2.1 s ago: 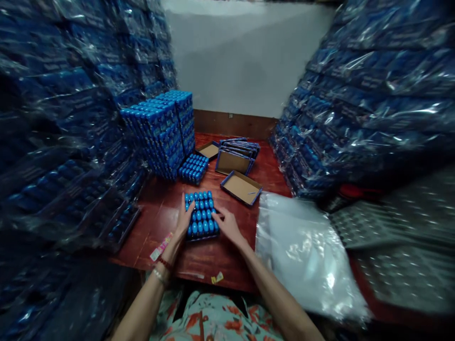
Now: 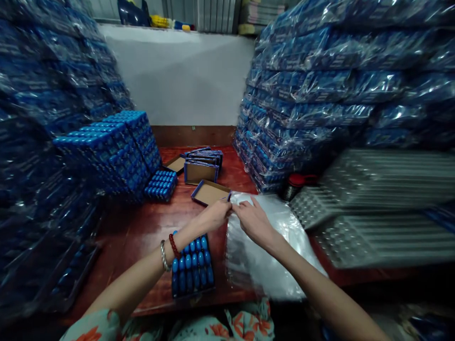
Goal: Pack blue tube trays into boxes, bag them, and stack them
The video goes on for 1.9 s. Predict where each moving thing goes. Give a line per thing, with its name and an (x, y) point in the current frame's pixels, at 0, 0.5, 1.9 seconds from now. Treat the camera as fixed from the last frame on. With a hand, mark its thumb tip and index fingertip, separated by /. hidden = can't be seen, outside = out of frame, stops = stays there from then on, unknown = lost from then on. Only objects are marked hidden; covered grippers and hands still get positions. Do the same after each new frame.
tray of blue tubes: (192, 264) (192, 264) (186, 291)
clear plastic bag: (267, 244) (239, 245) (187, 222)
left hand: (224, 211)/(228, 214) (208, 219)/(206, 219) (172, 244)/(171, 249)
right hand: (239, 214)/(233, 207) (227, 213)/(226, 212) (200, 236)/(203, 248)

